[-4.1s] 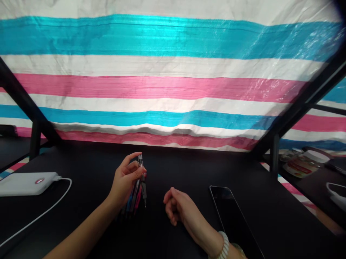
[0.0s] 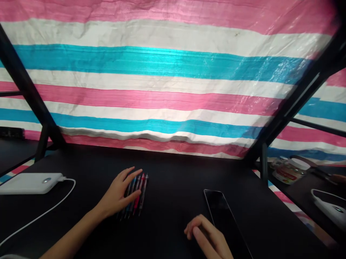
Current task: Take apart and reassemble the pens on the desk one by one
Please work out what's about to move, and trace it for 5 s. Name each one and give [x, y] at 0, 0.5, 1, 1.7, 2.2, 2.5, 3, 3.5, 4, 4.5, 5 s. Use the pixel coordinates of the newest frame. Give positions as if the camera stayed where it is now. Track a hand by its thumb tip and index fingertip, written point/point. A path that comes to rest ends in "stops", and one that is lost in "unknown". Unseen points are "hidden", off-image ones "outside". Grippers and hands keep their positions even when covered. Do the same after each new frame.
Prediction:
clear pen with gray grip: hidden hidden [153, 216] [161, 213] [160, 215] [162, 208] [157, 185] [162, 177] [166, 186] stops
pink pen with blue grip: [124, 199] [135, 206] [148, 215] [157, 211] [153, 216] stops
blue pen: [131, 196] [131, 196] [131, 196] [164, 213] [164, 214] [166, 213] [165, 216] stops
clear pen with gray grip: [134, 197] [134, 197] [134, 197] [167, 213] [168, 214] [170, 214] [169, 217] stops
pink pen: [139, 194] [158, 207] [166, 210] [171, 211] [172, 211] [174, 211] [174, 215] stops
clear pen with gray grip: [143, 195] [162, 200] [179, 212] [175, 211] [177, 210] [179, 210] [178, 214] stops
left hand: [139, 188]/[142, 171] [164, 217]/[169, 194] [145, 212]/[147, 191] [155, 230]/[158, 213] [154, 241]/[162, 214] [154, 232]/[161, 224] [162, 205]/[172, 198] [170, 191]/[177, 181] [157, 188]/[161, 182] [156, 183]/[159, 179] [154, 183]/[158, 177]

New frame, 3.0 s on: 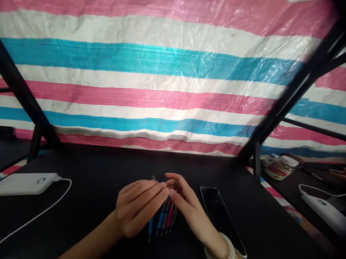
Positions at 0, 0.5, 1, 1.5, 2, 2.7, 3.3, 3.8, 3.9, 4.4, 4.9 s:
clear pen with gray grip: [155, 183] [159, 175] [163, 183] [164, 181] [165, 182] [162, 186] [163, 188] [161, 187] [161, 186] [162, 193] [159, 187]
left hand: [160, 202]/[169, 195] [167, 188]/[174, 178] [155, 186]/[158, 180] [153, 181]/[156, 177] [151, 181]/[155, 175] [152, 183]/[150, 187] [152, 184]/[153, 189] [148, 185]/[149, 192] [149, 183]/[150, 191] [153, 187]/[156, 189] [149, 185]/[148, 193]
right hand: [170, 188]/[166, 177] [167, 186]/[163, 175] [176, 179]/[168, 183] [174, 182]/[172, 189] [174, 182]/[179, 197] [172, 184]/[182, 198] [173, 186]/[182, 198] [170, 189]/[174, 199] [172, 188]/[174, 198] [167, 195]/[171, 209] [172, 191]/[168, 194]

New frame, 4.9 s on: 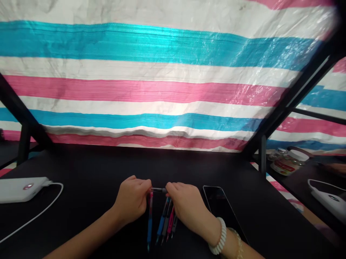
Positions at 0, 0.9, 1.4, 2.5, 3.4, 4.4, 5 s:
clear pen with gray grip: [158, 190] [158, 187] [159, 185] [160, 186] [160, 189] [159, 179] [173, 170]
left hand: [147, 188]/[146, 196] [146, 187]/[147, 195] [148, 186]/[150, 191] [148, 188]/[153, 188] [150, 188]/[154, 188] [145, 176]/[149, 178] [145, 172]/[148, 171]
right hand: [172, 193]/[168, 197] [170, 185]/[170, 193] [170, 180]/[175, 193] [169, 180]/[174, 191] [167, 188]/[168, 196] [176, 185]/[169, 182] [178, 180]/[180, 176]

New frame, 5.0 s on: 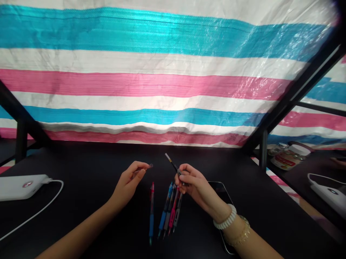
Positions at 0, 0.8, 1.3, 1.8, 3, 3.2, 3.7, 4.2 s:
clear pen with gray grip: [174, 166] [163, 170] [161, 176] stops
left hand: [145, 168]/[149, 167] [149, 175]/[147, 174] [152, 178]/[151, 176] stops
right hand: [179, 176]/[181, 172] [182, 169]/[182, 168] [175, 175]/[172, 173] [175, 176]/[177, 175] [175, 174]/[176, 183] [174, 177]/[174, 174] [175, 177]/[175, 173] [177, 176]/[176, 181]

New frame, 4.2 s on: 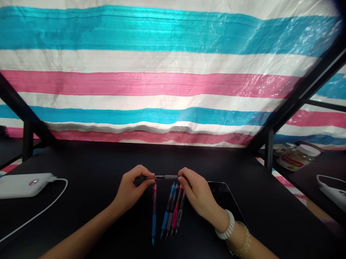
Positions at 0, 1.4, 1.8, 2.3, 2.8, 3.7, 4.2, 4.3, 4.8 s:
clear pen with gray grip: [162, 177] [163, 180] [162, 183] [163, 186] [155, 188] [146, 191] [145, 186] [145, 186] [142, 186]
left hand: [154, 178]/[153, 178] [155, 179]/[161, 178] [154, 180]/[162, 178] [151, 180]/[161, 180] [152, 171]/[148, 158] [150, 177]/[147, 162] [148, 171]/[142, 158] [147, 171]/[142, 158] [148, 171]/[145, 158]
right hand: [180, 176]/[179, 182] [178, 180]/[176, 184] [176, 182]/[181, 195] [174, 186]/[184, 200] [160, 203]/[160, 221] [171, 183]/[166, 195] stops

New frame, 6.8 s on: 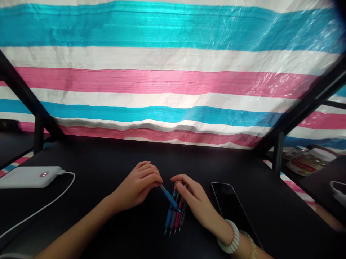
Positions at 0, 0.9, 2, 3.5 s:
pink pen with blue grip: [165, 191] [166, 187] [169, 184] [168, 181]
right hand: [176, 182]/[171, 184] [178, 189]/[178, 198] [183, 173]/[191, 191] [182, 183]/[189, 188]

